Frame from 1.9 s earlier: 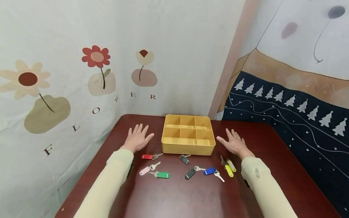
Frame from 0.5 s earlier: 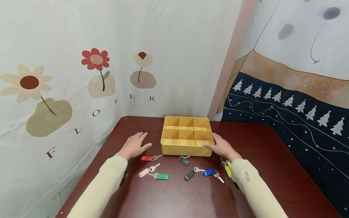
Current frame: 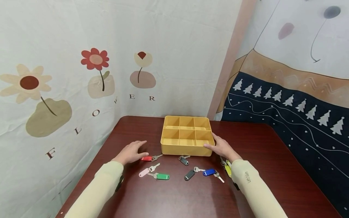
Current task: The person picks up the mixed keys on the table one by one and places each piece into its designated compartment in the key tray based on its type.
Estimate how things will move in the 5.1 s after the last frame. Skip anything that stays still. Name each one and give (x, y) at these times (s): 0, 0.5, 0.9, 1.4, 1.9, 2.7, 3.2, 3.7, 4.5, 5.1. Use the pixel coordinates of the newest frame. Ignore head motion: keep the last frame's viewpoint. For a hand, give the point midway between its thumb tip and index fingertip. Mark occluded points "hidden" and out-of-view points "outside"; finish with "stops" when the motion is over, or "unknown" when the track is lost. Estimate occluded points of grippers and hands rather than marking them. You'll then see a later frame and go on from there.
key with red tag: (151, 158) (151, 158) (151, 158) (151, 158) (152, 158) (150, 144) (158, 128) (169, 123) hidden hidden
left hand: (142, 148) (141, 158) (140, 160) (145, 159) (148, 160) (145, 142) (152, 124) (165, 116) (162, 117) (151, 132)

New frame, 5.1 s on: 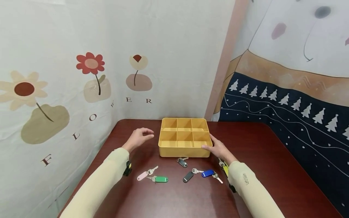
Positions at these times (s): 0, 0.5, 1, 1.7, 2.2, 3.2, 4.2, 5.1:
key with pink tag: (147, 173) (147, 173) (147, 173) (147, 172) (148, 156) (162, 133) hidden hidden
left hand: (148, 134) (143, 152) (142, 168) (143, 170) (145, 155) (157, 132) (156, 134) (151, 158)

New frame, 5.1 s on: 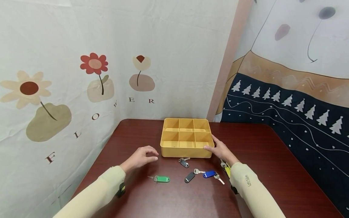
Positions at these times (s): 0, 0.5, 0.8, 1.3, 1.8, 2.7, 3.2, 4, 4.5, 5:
key with green tag: (160, 179) (161, 178) (161, 179) (164, 171) (174, 139) (186, 122) hidden hidden hidden hidden
left hand: (153, 158) (152, 178) (152, 181) (157, 170) (170, 136) (182, 117) (180, 117) (184, 135) (188, 160) (189, 172)

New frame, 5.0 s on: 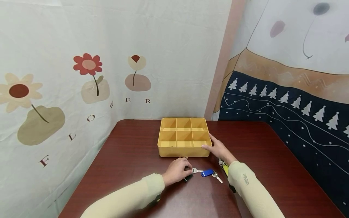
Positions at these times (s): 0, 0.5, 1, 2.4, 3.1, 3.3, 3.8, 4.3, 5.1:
key with black tag: (191, 174) (191, 173) (190, 150) hidden hidden hidden hidden hidden hidden
key with black tag: (183, 163) (183, 163) (183, 163) (183, 163) (183, 163) (183, 163) (182, 163) (182, 164) (184, 133)
left hand: (188, 172) (187, 171) (185, 146) (177, 149) (173, 164) (173, 163) (173, 163) (173, 162) (179, 133)

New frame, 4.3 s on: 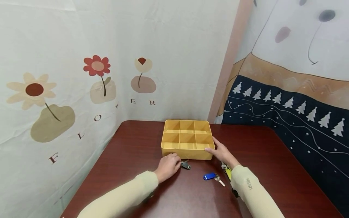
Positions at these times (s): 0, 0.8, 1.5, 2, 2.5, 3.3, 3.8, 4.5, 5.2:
key with black tag: (185, 165) (187, 135) hidden hidden hidden hidden hidden hidden hidden
key with pale yellow tag: hidden hidden (230, 167) (230, 167) (231, 168) (219, 131) hidden hidden hidden
left hand: (176, 163) (182, 134) (170, 135) (164, 139) (163, 139) unknown

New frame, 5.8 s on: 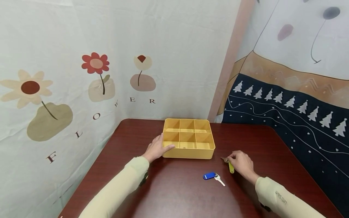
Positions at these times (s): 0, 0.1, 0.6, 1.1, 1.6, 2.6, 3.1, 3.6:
key with yellow tag: (230, 165) (229, 159) (218, 130) hidden hidden hidden hidden hidden
key with blue tag: (213, 177) (213, 177) (213, 177) (213, 177) (213, 177) (213, 177) (211, 178) (212, 170)
right hand: (224, 159) (224, 152) (214, 125) (205, 119) (213, 130) (210, 174) (209, 179) (209, 168)

